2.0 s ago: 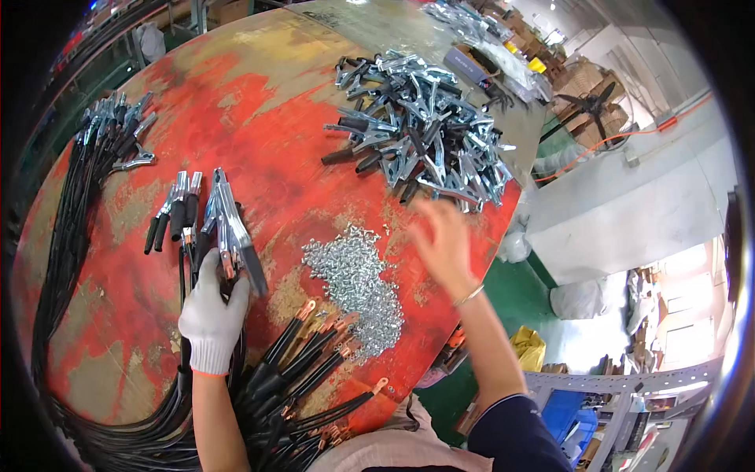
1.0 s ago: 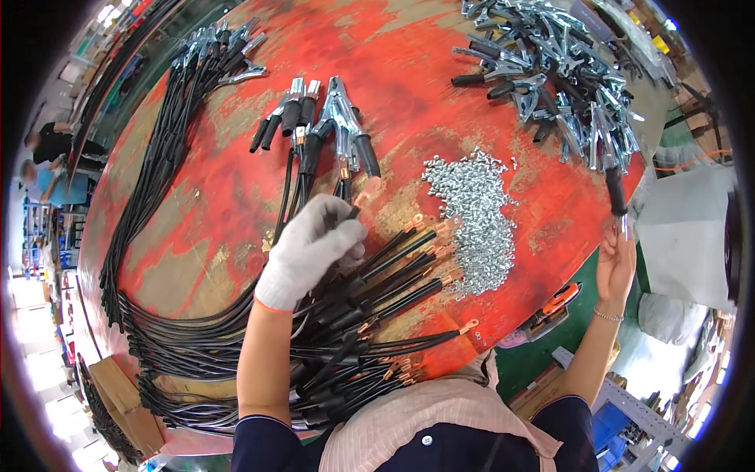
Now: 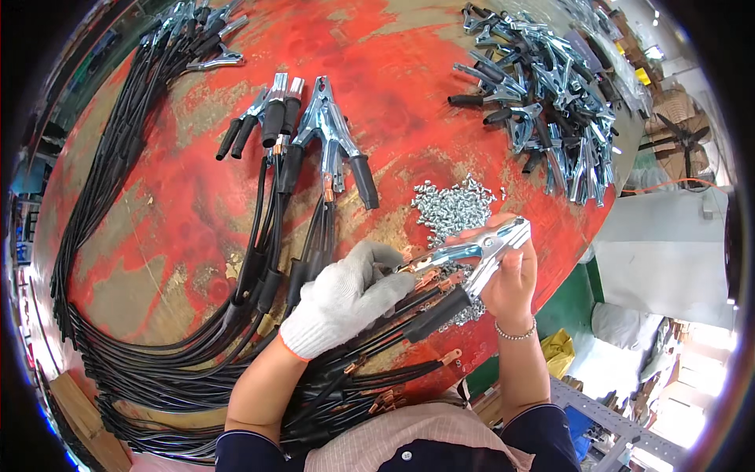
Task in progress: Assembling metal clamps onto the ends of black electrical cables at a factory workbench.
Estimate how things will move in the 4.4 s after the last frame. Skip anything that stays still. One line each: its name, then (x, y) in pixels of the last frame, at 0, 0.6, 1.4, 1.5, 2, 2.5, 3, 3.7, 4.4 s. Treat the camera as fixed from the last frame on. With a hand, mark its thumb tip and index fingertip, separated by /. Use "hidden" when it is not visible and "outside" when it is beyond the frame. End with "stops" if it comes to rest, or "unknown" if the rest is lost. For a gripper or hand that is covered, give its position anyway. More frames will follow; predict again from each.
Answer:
silver clamp with black grip: (474, 262) (474, 268) (390, 213) (383, 209) (449, 238) (471, 253) (372, 200) (420, 218) (446, 216)
black cable with copper lug: (395, 273) (402, 271) (400, 258) (399, 256) (398, 248) (403, 261) (346, 325) (386, 247) (393, 249)
left hand: (405, 279)/(388, 271) (406, 282)/(404, 273) (376, 238)/(388, 243) (376, 237)/(385, 243) (393, 258)/(398, 251) (398, 272)/(399, 252) (370, 237)/(385, 226) (385, 254)/(394, 229) (393, 264)/(397, 235)
right hand: (515, 252)/(488, 218) (512, 273)/(486, 229) (441, 240)/(436, 233) (442, 246)/(436, 244) (437, 240)/(433, 228) (448, 238)/(430, 241) (462, 333)/(468, 326) (452, 335)/(454, 330) (411, 247)/(411, 234)

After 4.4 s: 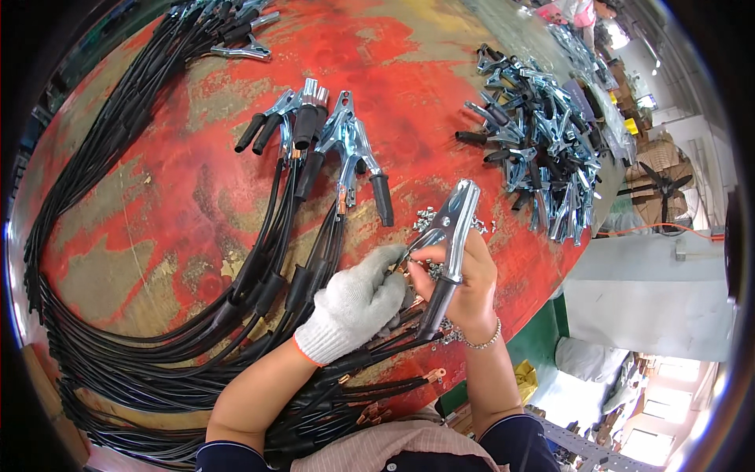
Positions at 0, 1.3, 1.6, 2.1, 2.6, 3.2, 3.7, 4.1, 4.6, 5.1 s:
silver clamp with black grip: (449, 242) (423, 227) (429, 223) (439, 224) (456, 232) (443, 225) (433, 231) (441, 233) (441, 237) (428, 233)
black cable with copper lug: (395, 267) hidden hidden hidden hidden (389, 253) (381, 254) (385, 259) stops
left hand: (395, 280)/(399, 254) (378, 254)/(388, 235) (384, 248)/(391, 227) (387, 247)/(393, 228) (407, 259)/(409, 237) (394, 261)/(401, 236) (386, 268)/(386, 235) (388, 266)/(386, 233) (387, 270)/(389, 241) (380, 267)/(380, 236)
right hand: (414, 267)/(419, 254) (396, 257)/(403, 241) (398, 248)/(408, 241) (406, 248)/(416, 239) (414, 248)/(423, 243) (428, 276)/(424, 251) (420, 280)/(410, 251) (420, 278)/(410, 249) (409, 270)/(406, 255) (420, 274)/(421, 256)

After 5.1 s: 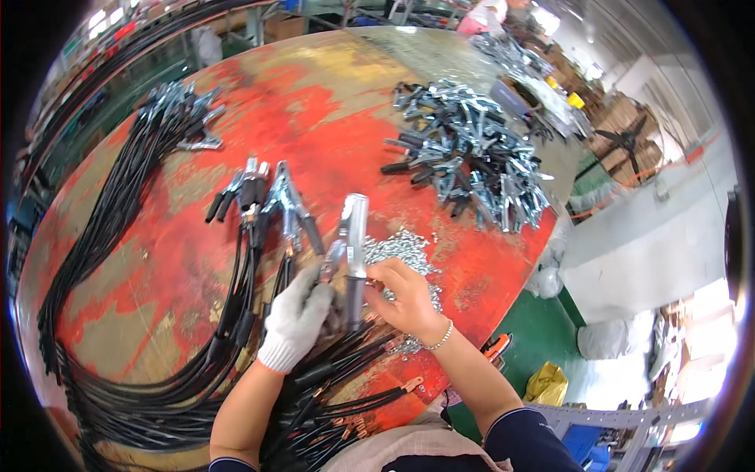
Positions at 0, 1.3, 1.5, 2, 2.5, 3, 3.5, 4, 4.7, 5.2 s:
silver clamp with black grip: (353, 250) (291, 222) stops
silver clamp with black grip: hidden (533, 243) (504, 275) (465, 300) (435, 324) (435, 328) (358, 254) (406, 275) (436, 292) (364, 259)
black cable with copper lug: (321, 281) (285, 277) stops
black cable with copper lug: hidden (345, 267) (351, 279) (352, 295) (376, 323) (377, 324) (371, 306) (364, 288) (381, 298) (346, 281)
left hand: (325, 288)/(324, 266) (351, 276)/(343, 278) (357, 284)/(351, 291) (354, 300)/(353, 311) (376, 334)/(365, 332) (377, 333)/(367, 332) (340, 280)/(352, 283) (361, 299)/(363, 291) (367, 313)/(375, 278) (345, 286)/(353, 276)
right hand: (366, 291)/(360, 274) (544, 245)/(532, 236) (517, 289)/(503, 269) (489, 296)/(475, 277) (459, 325)/(447, 292) (459, 331)/(448, 297) (391, 277)/(384, 266) (378, 276)/(376, 269) (407, 291)/(392, 291) (415, 363)/(416, 358)

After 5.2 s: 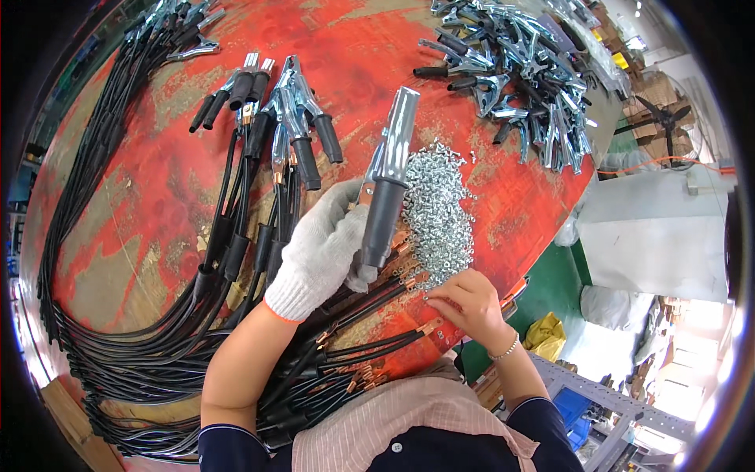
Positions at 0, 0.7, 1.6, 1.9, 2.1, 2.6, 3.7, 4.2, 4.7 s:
silver clamp with black grip: (388, 171) (438, 191) (428, 194) (435, 192) (436, 190) (436, 191) (432, 191) (422, 192) (286, 84)
black cable with copper lug: (363, 198) (381, 223) (374, 222) (376, 220) (377, 219) (376, 220) (374, 221) (364, 223) (268, 182)
left hand: (362, 205)/(372, 192) (384, 235)/(386, 211) (379, 233)/(384, 207) (379, 234)/(383, 210) (380, 235)/(384, 212) (380, 233)/(383, 209) (378, 233)/(381, 211) (370, 233)/(373, 208) (255, 186)/(244, 177)
right hand: (434, 303)/(436, 296) (412, 220)/(420, 207) (390, 223)/(397, 206) (391, 222)/(397, 206) (393, 221)/(401, 203) (392, 221)/(399, 205) (402, 231)/(400, 210) (413, 218)/(414, 199) (489, 95)/(484, 78)

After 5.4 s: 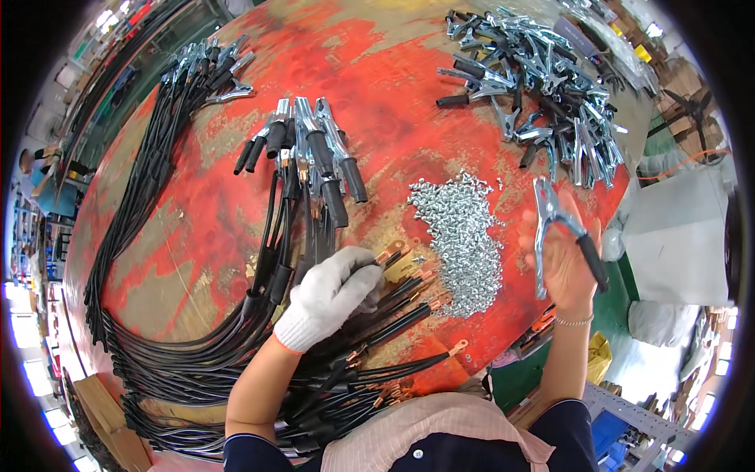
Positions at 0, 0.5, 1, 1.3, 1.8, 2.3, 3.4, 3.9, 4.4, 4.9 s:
silver clamp with black grip: (559, 230) (437, 276) (440, 288) (426, 245) (397, 223) (448, 254) (469, 270) (375, 216) (441, 241) (437, 241)
black cable with copper lug: (381, 260) (401, 275) (402, 279) (397, 252) (402, 255) (407, 258) (419, 262) (377, 254) (398, 266) (400, 264)
left hand: (372, 270)/(375, 272) (393, 290)/(387, 288) (394, 286)/(390, 283) (384, 260)/(392, 256) (377, 249)/(393, 249) (392, 272)/(397, 258) (399, 278)/(412, 246) (379, 252)/(390, 240) (394, 277)/(398, 248) (393, 278)/(397, 250)
right hand: (590, 222)/(559, 189) (468, 297)/(477, 257) (446, 322)/(451, 288) (483, 230)/(499, 188) (427, 214)/(424, 215) (426, 252)/(422, 242) (471, 296)/(467, 285) (469, 363)/(476, 357) (443, 275)/(446, 267) (407, 265)/(408, 256)

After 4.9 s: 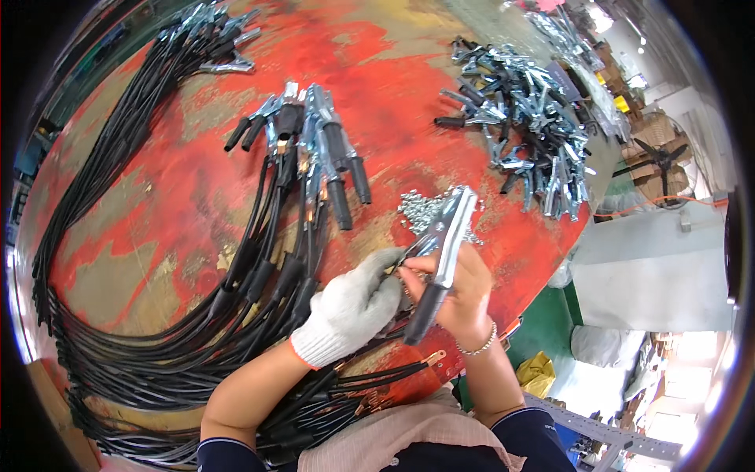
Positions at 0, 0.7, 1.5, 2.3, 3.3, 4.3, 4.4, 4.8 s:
silver clamp with black grip: (444, 250) (442, 250) (444, 250) (447, 249) (317, 181) stops
silver clamp with black grip: hidden hidden hidden hidden (523, 144) (470, 298) stops
black cable with copper lug: (392, 270) (389, 271) (392, 269) (391, 269) (300, 240) stops
black cable with copper lug: hidden hidden hidden hidden (381, 263) (406, 283) stops
left hand: (390, 283)/(393, 255) (388, 282)/(390, 255) (390, 283)/(392, 254) (389, 284)/(393, 253) (369, 276)/(361, 266) (399, 294)/(389, 291) (400, 294)/(390, 292) (405, 288)/(396, 283)
right hand: (407, 271)/(414, 262) (403, 276)/(412, 262) (411, 284)/(417, 270) (414, 287)/(418, 273) (522, 159)/(520, 134) (499, 303)/(494, 263) (498, 306)/(495, 267) (503, 307)/(493, 269)

